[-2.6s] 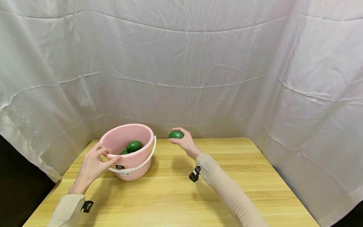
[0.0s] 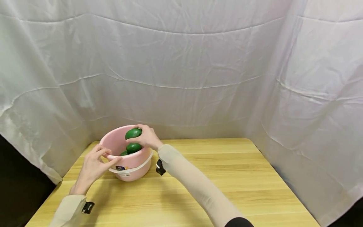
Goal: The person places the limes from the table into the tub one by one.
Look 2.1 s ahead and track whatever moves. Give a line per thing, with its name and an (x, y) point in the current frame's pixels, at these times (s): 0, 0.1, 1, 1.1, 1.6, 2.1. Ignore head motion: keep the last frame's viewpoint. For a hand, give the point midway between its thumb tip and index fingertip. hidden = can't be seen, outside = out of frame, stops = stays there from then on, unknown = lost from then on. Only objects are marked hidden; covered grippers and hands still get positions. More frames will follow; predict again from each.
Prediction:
green lime: (133, 134) (132, 135) (130, 135) (127, 146) (121, 152) (121, 152)
right hand: (130, 135) (130, 136) (131, 133) (131, 132) (132, 134) (145, 132)

